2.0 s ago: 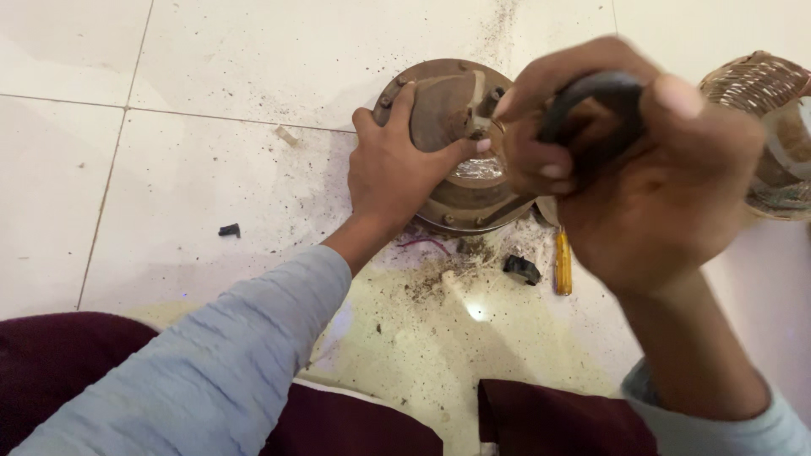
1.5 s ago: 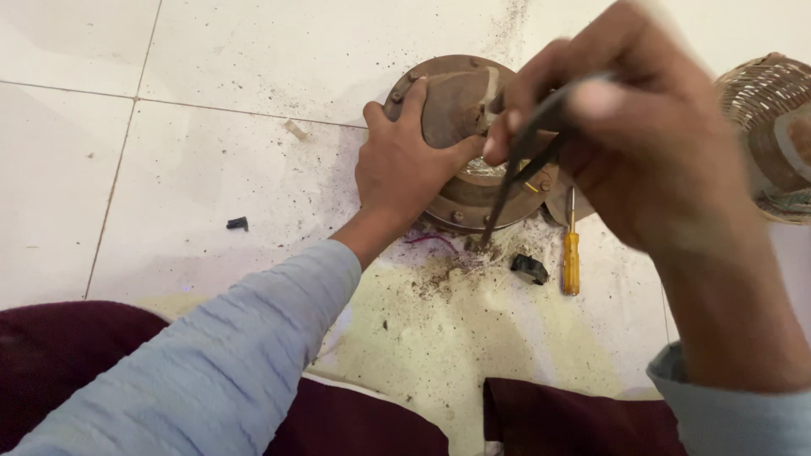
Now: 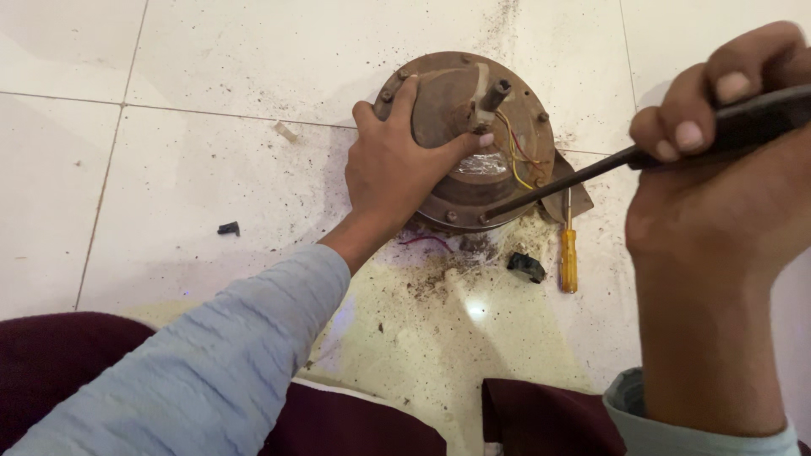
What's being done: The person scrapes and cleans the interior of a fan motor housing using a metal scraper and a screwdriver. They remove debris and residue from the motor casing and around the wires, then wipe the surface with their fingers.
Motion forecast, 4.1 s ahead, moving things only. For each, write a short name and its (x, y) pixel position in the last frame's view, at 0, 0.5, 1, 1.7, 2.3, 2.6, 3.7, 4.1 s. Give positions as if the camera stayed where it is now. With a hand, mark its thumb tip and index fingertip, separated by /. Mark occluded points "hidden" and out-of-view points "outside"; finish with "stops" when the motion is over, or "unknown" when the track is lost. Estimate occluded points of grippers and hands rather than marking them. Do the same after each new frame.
dark metal loop-handled tool: (659, 149) (655, 149) (610, 92) (583, 153) (583, 145) (576, 154) (632, 187) (625, 202)
right hand: outside/(752, 92) outside/(738, 98) (785, 1)/(691, 72) (595, 143)/(611, 151) (665, 33)/(549, 113) (662, 99)/(552, 125) (736, 101)/(697, 132) (706, 135)/(673, 162)

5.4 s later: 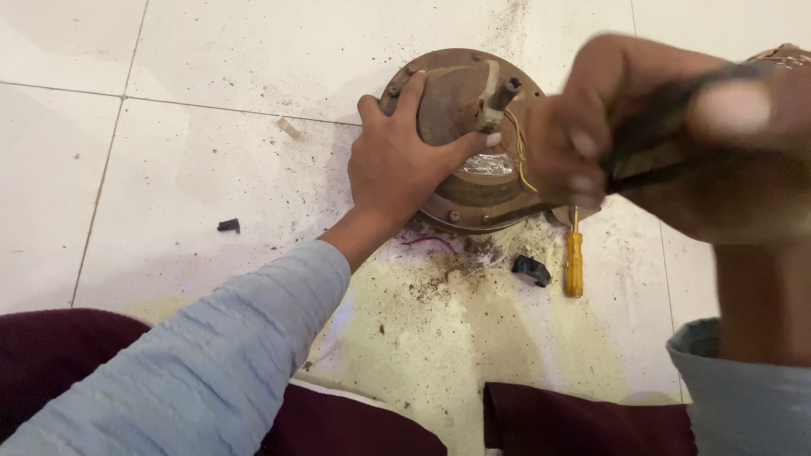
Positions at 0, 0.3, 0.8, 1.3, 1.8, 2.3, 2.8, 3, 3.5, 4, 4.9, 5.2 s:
dark metal loop-handled tool: (640, 171) (649, 195) (674, 232) (650, 215) (650, 218) (662, 241) (687, 217) (673, 246) (661, 245) (635, 253) (644, 200) (636, 210)
left hand: (494, 148)/(418, 75) (491, 147)/(419, 74) (495, 149)/(422, 73) (494, 151)/(422, 78) (496, 149)/(420, 75) (496, 150)/(420, 77) (495, 151)/(419, 80) (493, 153)/(419, 83) (495, 152)/(421, 78) (498, 153)/(408, 88) (493, 149)/(412, 80) (490, 149)/(411, 82)
right hand: (706, 105)/(614, 164) (781, 113)/(599, 146) outside/(751, 231) (678, 134)/(646, 223) (798, 122)/(653, 228) outside/(687, 247) outside/(704, 231) outside/(688, 267) (745, 157)/(641, 244) (751, 216)/(602, 251) (810, 93)/(711, 196) outside/(696, 212)

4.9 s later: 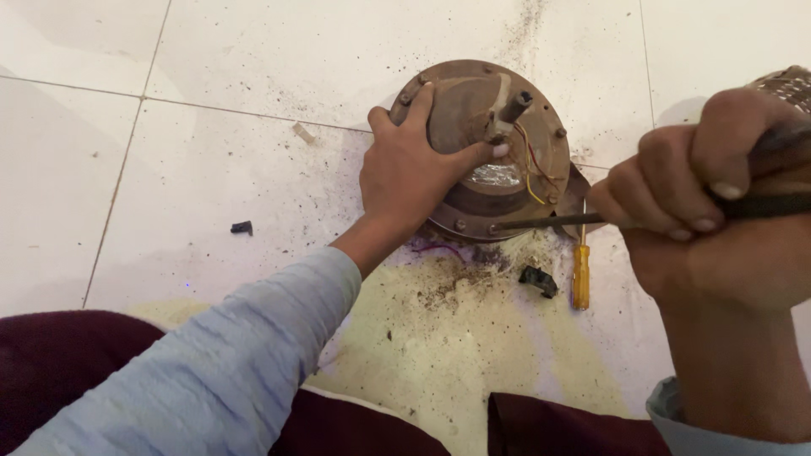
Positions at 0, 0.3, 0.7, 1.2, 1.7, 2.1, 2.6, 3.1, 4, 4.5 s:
round rusty fan motor housing: (479, 149) (479, 149) (479, 149) (479, 149) (479, 149) (479, 149) (479, 149) (468, 160) (445, 173) (447, 170)
dark metal loop-handled tool: (665, 212) (658, 221) (658, 232) (668, 281) (683, 235) (592, 239) (590, 230) stops
small metal screw: hidden hidden hidden hidden hidden hidden hidden hidden (504, 241) (483, 252)
left hand: (506, 156)/(426, 85) (503, 156)/(424, 86) (504, 157)/(426, 89) (504, 159)/(421, 89) (498, 162)/(413, 95) (493, 166)/(436, 85) (504, 165)/(467, 74) (522, 131)/(492, 103) (487, 206)/(499, 92) (447, 243)/(469, 104)
right hand: outside/(731, 209) outside/(715, 225) outside/(717, 237) outside/(669, 296) outside/(754, 232) (686, 200)/(643, 207) (479, 283)/(491, 271) (460, 347)/(464, 335) (507, 252)/(496, 233) (491, 264)/(481, 247)

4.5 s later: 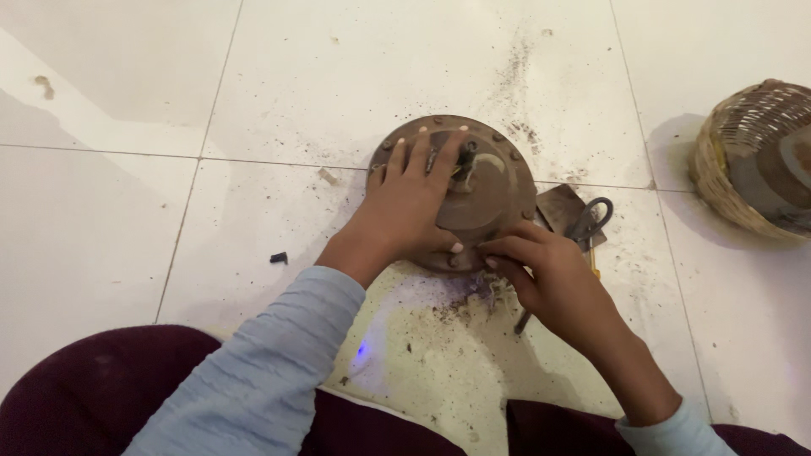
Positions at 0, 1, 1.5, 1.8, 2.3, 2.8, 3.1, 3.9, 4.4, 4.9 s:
small metal screw: (485, 255) (483, 256) (492, 247) (497, 242) (497, 236) (509, 240) (490, 249) hidden hidden hidden
left hand: (454, 252)/(462, 132) (455, 246)/(458, 129) (448, 239)/(455, 124) (482, 255)/(475, 242) (488, 225)/(478, 233) (422, 176)/(415, 193) (440, 179)/(407, 120) (470, 189)/(439, 118) (460, 210)/(448, 124) (460, 210)/(450, 124)
right hand: (492, 265)/(483, 251) (493, 266)/(485, 251) (504, 251)/(495, 246) (513, 250)/(499, 241) (510, 248)/(499, 233) (517, 247)/(508, 239) (502, 257)/(496, 245) (491, 260)/(484, 247) stops

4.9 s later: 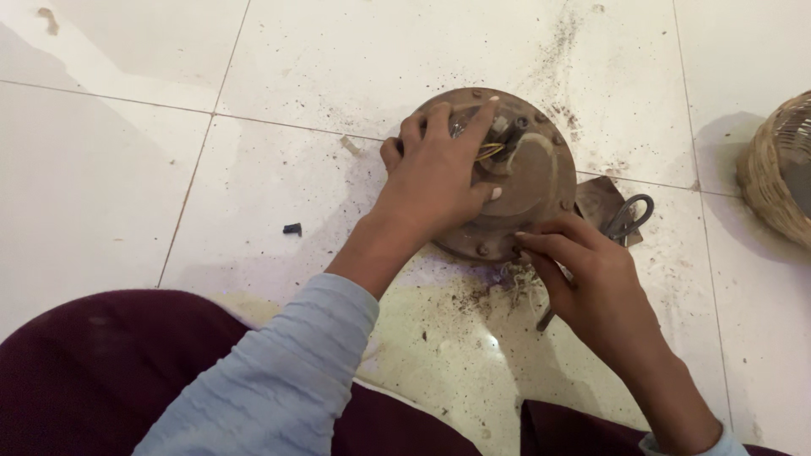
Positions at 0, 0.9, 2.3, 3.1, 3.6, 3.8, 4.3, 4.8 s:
left hand: (491, 200)/(492, 103) (492, 199)/(494, 104) (493, 199)/(496, 104) (493, 199)/(495, 104) (493, 201)/(495, 107) (495, 201)/(486, 99) (496, 195)/(414, 99) (494, 195)/(414, 99)

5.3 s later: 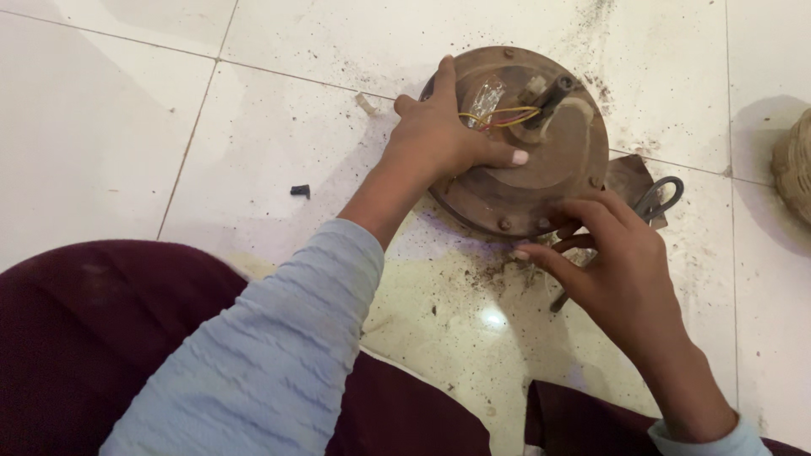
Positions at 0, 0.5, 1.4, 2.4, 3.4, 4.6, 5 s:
left hand: (520, 168)/(435, 54) (522, 166)/(437, 52) (521, 166)/(434, 53) (523, 166)/(435, 55) (522, 163)/(435, 53) (509, 174)/(431, 60) (505, 174)/(425, 67)
right hand: (525, 253)/(552, 215) (534, 226)/(553, 222) (532, 250)/(554, 211) (538, 234)/(547, 222) (534, 231)/(560, 233) (521, 235)/(541, 241) (527, 243)/(547, 241)

